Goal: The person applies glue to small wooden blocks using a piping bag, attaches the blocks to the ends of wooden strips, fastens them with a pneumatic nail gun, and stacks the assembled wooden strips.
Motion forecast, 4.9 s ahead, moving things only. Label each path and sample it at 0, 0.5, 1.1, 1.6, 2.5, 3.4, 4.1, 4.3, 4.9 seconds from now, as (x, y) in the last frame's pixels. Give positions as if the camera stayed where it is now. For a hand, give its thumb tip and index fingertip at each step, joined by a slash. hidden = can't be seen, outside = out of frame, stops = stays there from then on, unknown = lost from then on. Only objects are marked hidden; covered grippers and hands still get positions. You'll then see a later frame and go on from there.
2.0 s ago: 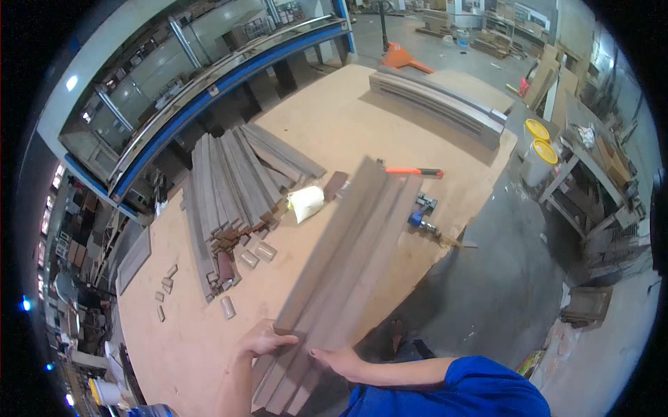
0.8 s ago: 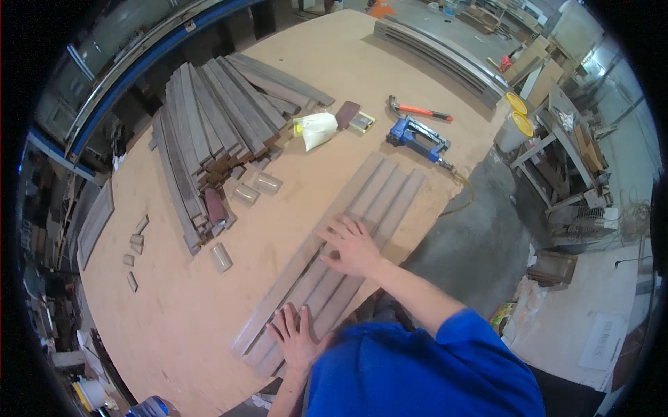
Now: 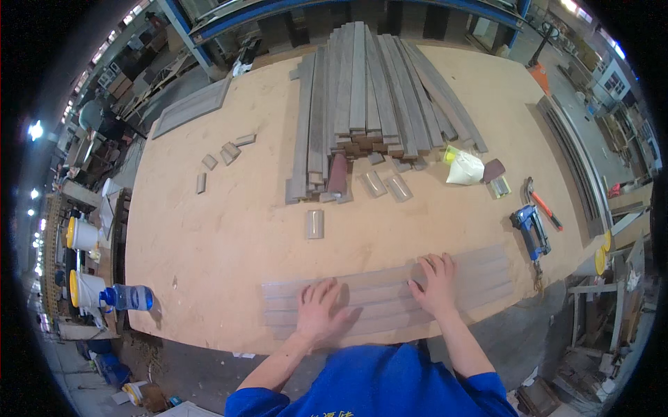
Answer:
long wooden strip: (382, 293) (395, 290) stops
pair of long wooden strips: (385, 315) (402, 314) stops
small wooden block: (315, 224) (363, 233) (389, 242) (389, 242) (389, 242) (389, 242) (389, 242) (389, 242) (373, 229)
small wooden block: (374, 185) (374, 185) (374, 185) (378, 204) (392, 203) stops
small wooden block: hidden hidden hidden hidden hidden (286, 210) (287, 240) (367, 256) (443, 207)
flat grey wood offcut: hidden hidden (420, 168) (429, 182) (409, 168) (418, 168) stops
left hand: (348, 311)/(339, 283) (365, 250)/(351, 232) (361, 208)/(370, 186) (364, 209)/(376, 195) (369, 222)/(367, 209) (302, 216)/(291, 203) (283, 247)/(282, 239) (351, 254)/(354, 248) (364, 244)/(366, 216)
right hand: (413, 284)/(422, 262) (423, 248)/(435, 226) (420, 206)/(427, 186) (433, 207)/(436, 192) (405, 176)/(412, 166) (364, 211)/(366, 202) (347, 270)/(343, 252) (363, 267)/(361, 249) (436, 226)/(452, 207)

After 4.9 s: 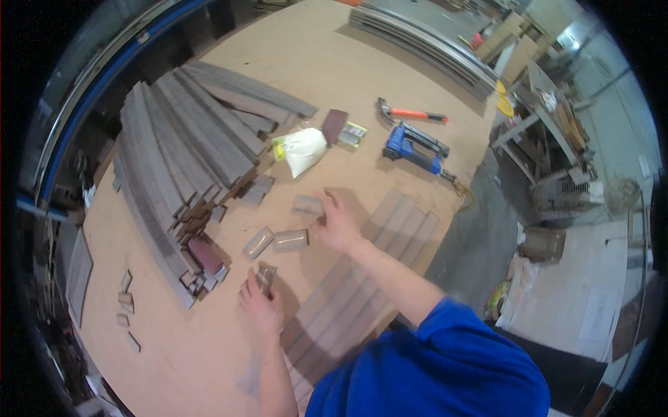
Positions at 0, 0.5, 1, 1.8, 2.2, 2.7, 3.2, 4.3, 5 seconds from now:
small wooden block: (266, 277) (281, 266) (276, 273) stops
white glue piping bag: (304, 149) (304, 149) (299, 149) (332, 272) (378, 214) (343, 179) (314, 182) (336, 182) (345, 189)
left hand: (272, 292)/(252, 270) (276, 284)/(259, 267) (264, 305)/(255, 295) (352, 281)/(326, 254) (255, 296)/(243, 288) (246, 297)/(240, 294) stops
right hand: (317, 224)/(317, 195) (326, 221)/(319, 197) (305, 165)/(313, 135) (369, 273)/(339, 255) (406, 191)/(363, 193) (346, 168)/(344, 161) (308, 184)/(316, 168) (330, 185)/(341, 170) (387, 160)/(342, 164)

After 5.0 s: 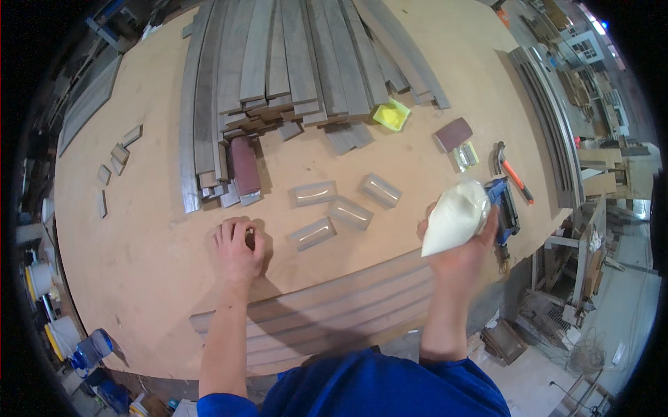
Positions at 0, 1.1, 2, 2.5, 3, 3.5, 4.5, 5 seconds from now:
small wooden block: (381, 190) (381, 190) (381, 190) (381, 190) (381, 190) (381, 190) (381, 190) (413, 198)
white glue piping bag: (456, 217) (417, 199) (370, 213) (351, 234) (410, 261) (385, 200) (392, 146) (392, 146)
left hand: (257, 235)/(253, 228) (256, 234)/(252, 229) (261, 235)/(255, 227) (262, 234)/(256, 226) (256, 232)/(250, 226) (391, 233)/(387, 199) (340, 221)/(341, 204) (354, 323)/(354, 311)
right hand: (499, 216)/(467, 190) (414, 191)/(419, 178) (384, 201)/(374, 187) (344, 239)/(350, 225) (445, 253)/(409, 228) (414, 205)/(411, 183) (427, 232)/(439, 213) (406, 210)/(415, 191)

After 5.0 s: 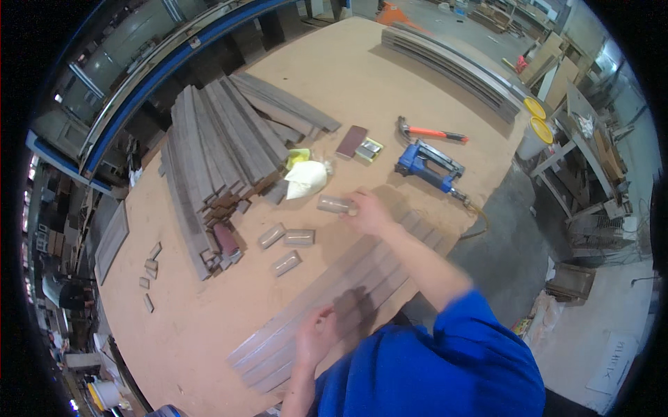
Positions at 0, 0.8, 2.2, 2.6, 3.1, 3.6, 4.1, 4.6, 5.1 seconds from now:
long wooden strip: (318, 287) (327, 286) (327, 278) (328, 272) (331, 267) (329, 268) (330, 267) (336, 260) (338, 258)
small wooden block: (335, 205) (408, 186) (386, 216) (384, 216) (384, 218) (382, 219) (380, 222) stops
left hand: (333, 316)/(331, 307) (379, 253)/(372, 237) (371, 252)/(360, 232) (371, 249)/(362, 228) (372, 247)/(362, 228) stops
right hand: (344, 218)/(346, 200) (415, 201)/(414, 185) (396, 225)/(381, 211) (395, 227)/(382, 212) (395, 229)/(380, 214) (395, 228)/(381, 214) (405, 230)/(393, 220) (481, 185)/(487, 175) (394, 229)/(380, 213)

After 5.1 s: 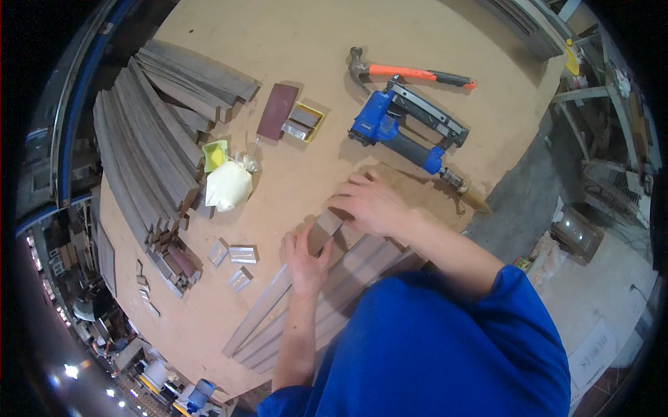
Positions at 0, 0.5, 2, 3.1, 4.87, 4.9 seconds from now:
long wooden strip: (320, 287) (320, 287) (320, 287) (320, 287) (302, 297) (301, 296)
small wooden block: (240, 279) (240, 279) (362, 264) (363, 280) (379, 207) (378, 203)
left hand: (329, 242)/(311, 226) (328, 243)/(310, 225) (320, 265)/(327, 255) (352, 304)/(344, 274) (352, 259)/(335, 239) (351, 257)/(333, 237)
right hand: (352, 224)/(332, 205) (352, 222)/(329, 206) (365, 244)/(341, 257) (366, 260)/(353, 269) (397, 217)/(395, 191) (398, 215)/(395, 190)

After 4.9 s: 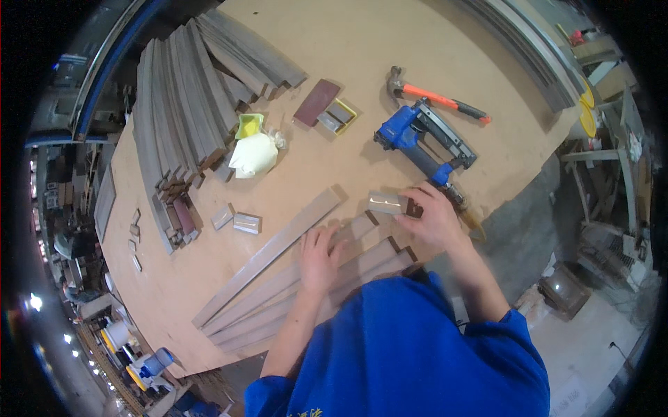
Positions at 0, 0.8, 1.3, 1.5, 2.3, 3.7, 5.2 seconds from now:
long wooden strip: (292, 276) (287, 277) (289, 275) (290, 275) (290, 274) (276, 279) (274, 281)
small wooden block: (387, 202) (368, 222) (368, 221) (369, 222) (359, 227) stops
blue pneumatic nail gun: (425, 141) (425, 141) (425, 141) (425, 141) (425, 141) (393, 220) (386, 234)
right hand: (401, 219)/(404, 196) (380, 232)/(365, 211) (378, 233)/(365, 214) (378, 233)/(366, 214) (375, 243)/(373, 227) (391, 243)/(378, 210) (382, 259)/(369, 221)

